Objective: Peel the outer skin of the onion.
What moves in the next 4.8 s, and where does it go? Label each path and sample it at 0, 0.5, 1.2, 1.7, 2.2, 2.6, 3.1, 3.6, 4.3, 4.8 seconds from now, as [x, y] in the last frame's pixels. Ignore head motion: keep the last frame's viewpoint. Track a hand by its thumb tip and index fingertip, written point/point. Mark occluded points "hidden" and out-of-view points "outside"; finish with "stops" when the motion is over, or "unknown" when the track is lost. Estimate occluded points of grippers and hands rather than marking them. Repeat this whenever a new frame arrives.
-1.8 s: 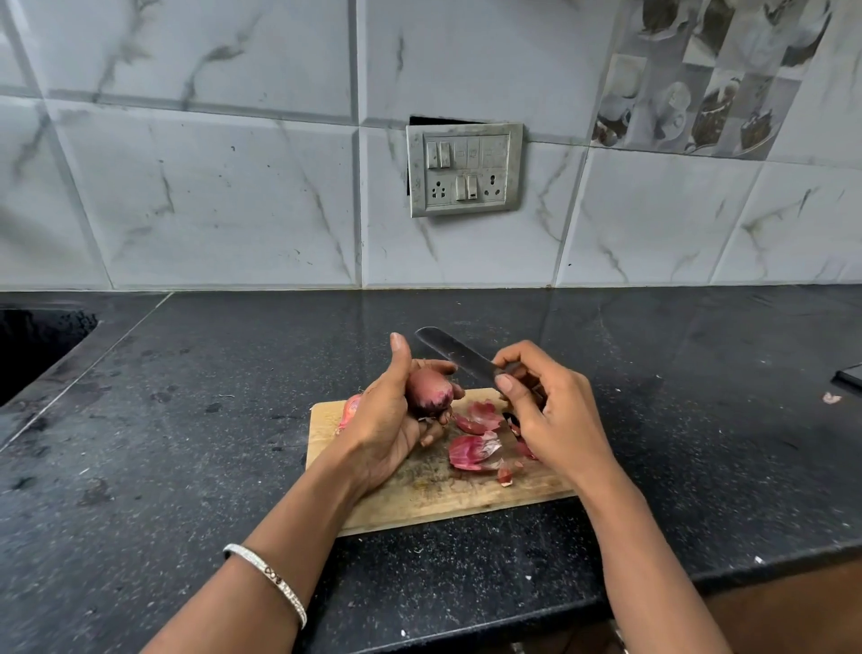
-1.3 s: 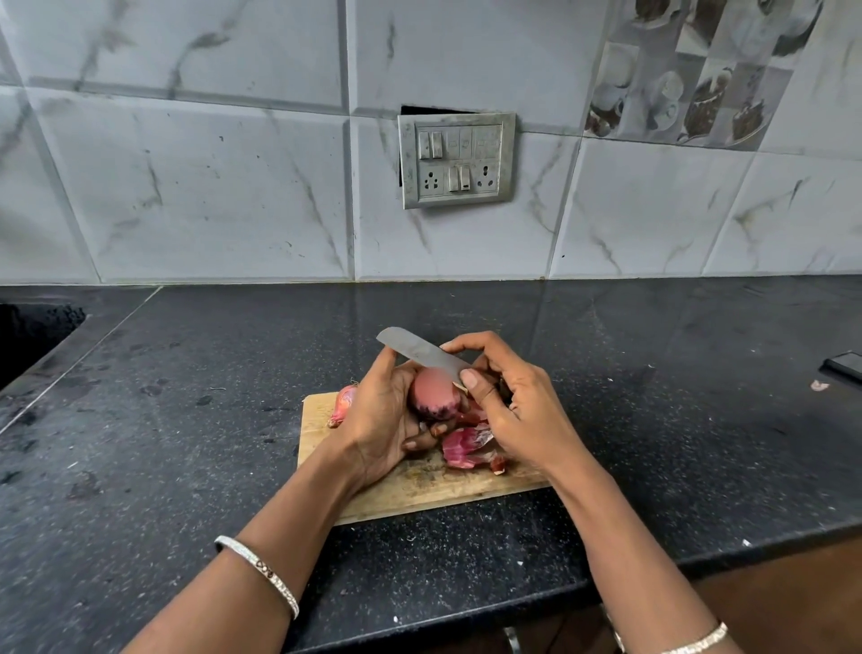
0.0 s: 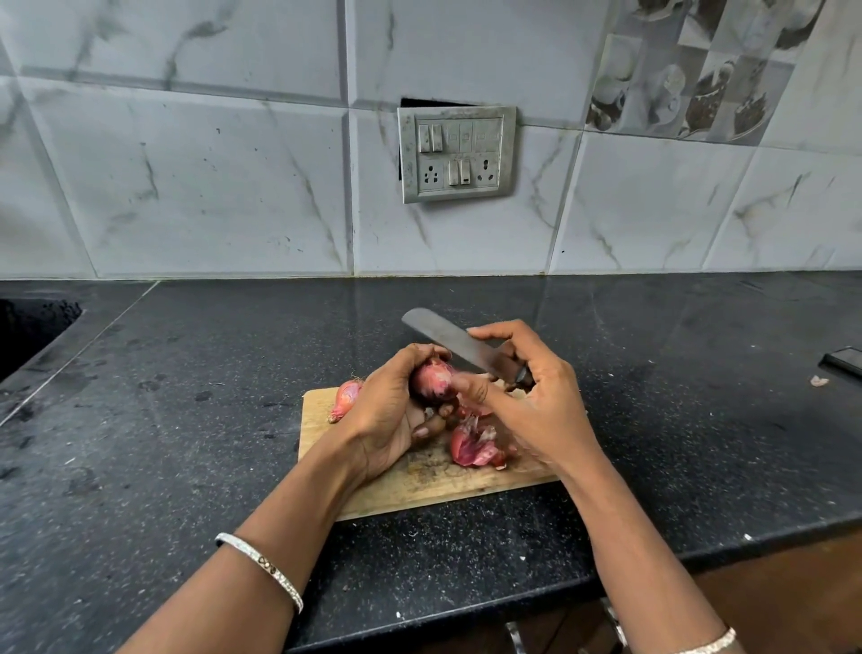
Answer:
round red onion: [432, 379] [443, 381] [439, 378] [449, 373] [449, 373] [450, 375] [449, 376] [452, 379] stops
black-handled kitchen knife: [498, 364] [550, 403] [590, 424] stops
left hand: [426, 350]/[449, 361] [446, 367]/[463, 359] [444, 376]/[456, 353] [469, 393]/[466, 349] [469, 392]/[458, 349] [468, 392]/[459, 352] [465, 394]/[459, 354] [468, 396]/[464, 353] [459, 401]/[452, 354] [463, 407]/[456, 359]
right hand: [457, 377]/[474, 338] [527, 388]/[531, 382] [458, 380]/[459, 362] [470, 373]/[471, 355] [477, 371]/[472, 358] [476, 370]/[470, 355] [476, 375]/[471, 363] [483, 373]/[481, 372] [477, 372]/[471, 352] [481, 382]/[473, 375]

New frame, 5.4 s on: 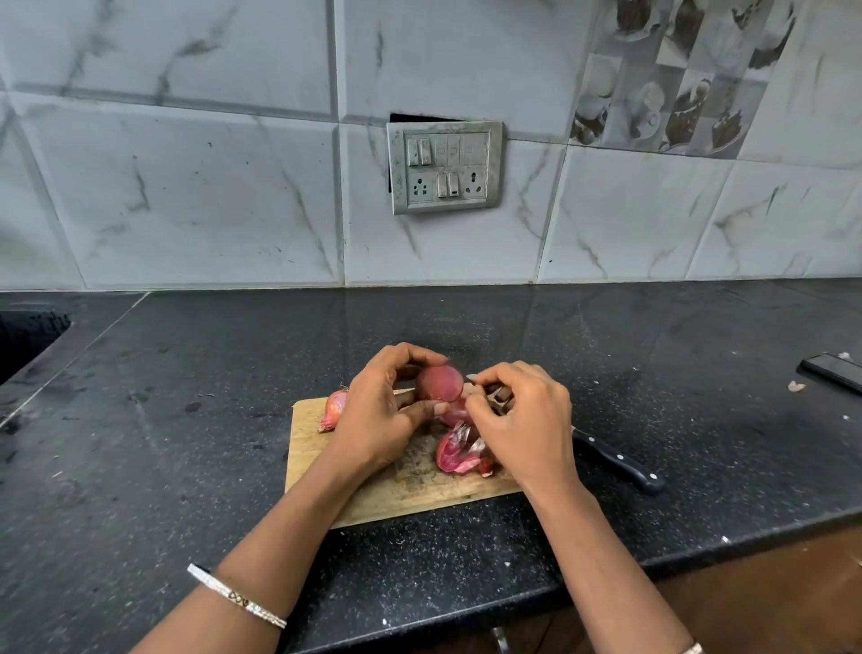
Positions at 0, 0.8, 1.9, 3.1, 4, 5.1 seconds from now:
round red onion: [439, 384] [436, 389] [436, 393] [435, 400] [432, 400] [435, 385]
left hand: [444, 407]/[440, 364] [450, 410]/[437, 370] [452, 413]/[435, 373] [447, 426]/[435, 379] [445, 426]/[433, 378] [444, 402]/[443, 363]
right hand: [477, 388]/[475, 386] [463, 387]/[459, 361] [465, 394]/[468, 395] [465, 396]/[457, 387] [461, 396]/[465, 396] [455, 389]/[456, 368]

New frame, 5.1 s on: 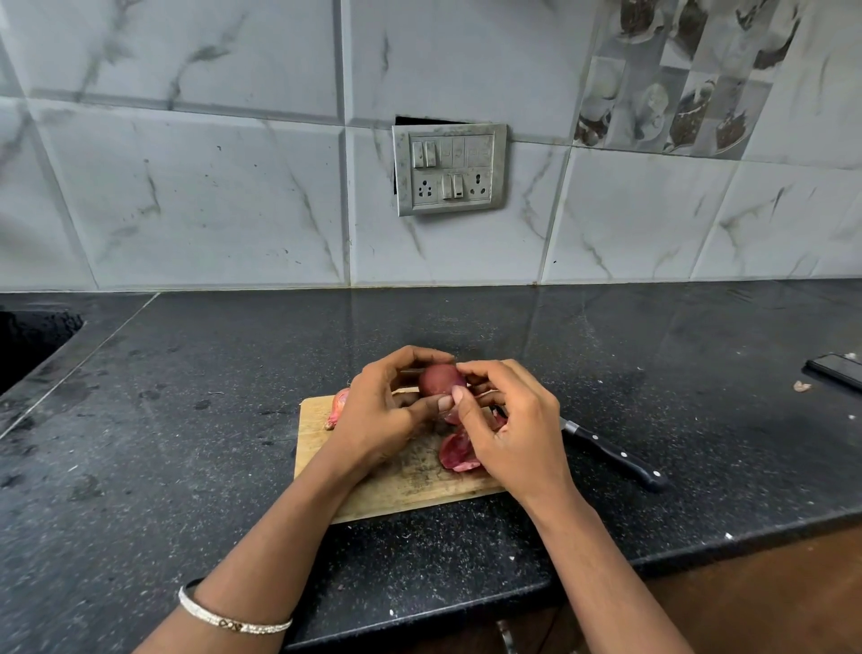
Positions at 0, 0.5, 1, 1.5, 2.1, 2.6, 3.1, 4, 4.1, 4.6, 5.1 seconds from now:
round red onion: [440, 383] [440, 392] [442, 395] [438, 389] [437, 405] [431, 411] [435, 391] [445, 377] stops
left hand: [449, 399]/[449, 361] [457, 404]/[460, 366] [459, 404]/[456, 377] [453, 395]/[445, 366] [435, 382]/[443, 376] [434, 379]/[437, 373] [428, 370]/[433, 364] [450, 374]/[459, 351] [451, 376]/[458, 350] [454, 384]/[457, 357] [454, 383]/[457, 357]
right hand: [461, 386]/[461, 366] [468, 385]/[465, 383] [472, 386]/[465, 390] [472, 385]/[465, 379] [454, 389]/[454, 388] [460, 392]/[451, 394] [480, 385]/[470, 375] [450, 391]/[466, 378] [451, 388]/[467, 381] [459, 389]/[464, 395] [462, 388]/[467, 385]

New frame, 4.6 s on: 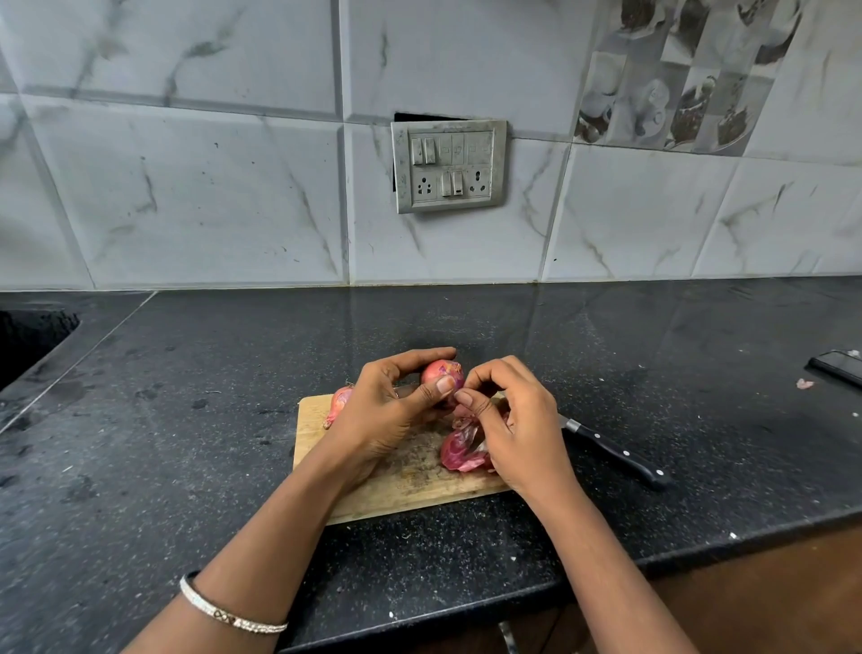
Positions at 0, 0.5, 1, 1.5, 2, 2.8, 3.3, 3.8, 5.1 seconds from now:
left hand: [454, 382]/[457, 355] [454, 381]/[457, 355] [450, 374]/[452, 354] [438, 370]/[435, 352] [450, 376]/[449, 357] [451, 370]/[445, 356] [429, 358]/[441, 346] [432, 367]/[452, 354] [446, 393]/[462, 363]
right hand: [459, 388]/[465, 394] [462, 387]/[467, 383] [467, 388]/[468, 398] [466, 385]/[471, 376] [455, 392]/[463, 380] [462, 389]/[464, 393] [491, 388]/[475, 379] [465, 386]/[474, 382] [462, 400]/[465, 398]

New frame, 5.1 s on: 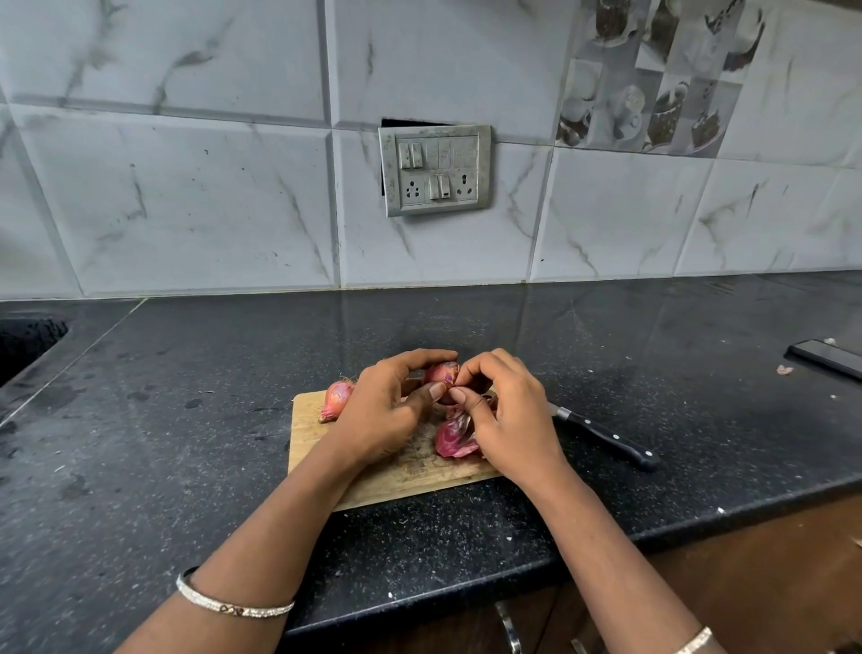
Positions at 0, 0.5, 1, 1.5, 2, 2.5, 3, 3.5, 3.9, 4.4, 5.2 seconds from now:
round red onion: [443, 379] [430, 370] [437, 370] [443, 375] [438, 376] [429, 367] [440, 372] [442, 384] [440, 381] [443, 376] [444, 371]
left hand: [439, 383]/[454, 353] [418, 364]/[432, 344] [436, 370]/[441, 343] [451, 385]/[449, 344] [448, 378]/[439, 356] [426, 354]/[432, 341] [447, 374]/[449, 351] [437, 369]/[455, 358] [445, 401]/[459, 359] [457, 399]/[455, 353] [455, 383]/[450, 347]
right hand: [455, 389]/[458, 387] [469, 374]/[468, 374] [446, 379]/[454, 365] [454, 379]/[457, 373] [461, 380]/[458, 380] [485, 381]/[476, 378] [455, 386]/[453, 365] [454, 385]/[455, 380] [458, 383]/[454, 383] [455, 374]/[460, 373] [466, 369]/[465, 364]

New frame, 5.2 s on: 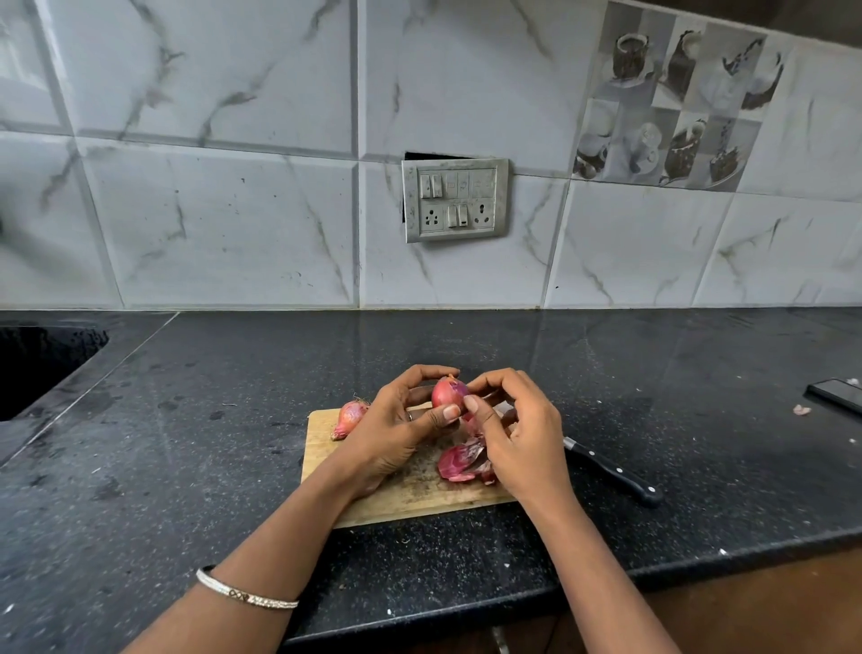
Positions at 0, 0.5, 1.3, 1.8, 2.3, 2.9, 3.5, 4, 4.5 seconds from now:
left hand: [461, 409]/[458, 374] [457, 403]/[455, 367] [456, 421]/[447, 381] [455, 429]/[439, 388] [456, 426]/[433, 386] [450, 445]/[445, 388] [446, 443]/[444, 392] [449, 439]/[442, 390] [450, 436]/[449, 390]
right hand: [472, 396]/[471, 391] [475, 373]/[474, 370] [462, 396]/[463, 383] [473, 405]/[464, 380] [470, 404]/[466, 381] [462, 406]/[460, 394] [462, 408]/[461, 397] [465, 409]/[466, 392] [469, 412]/[464, 405]

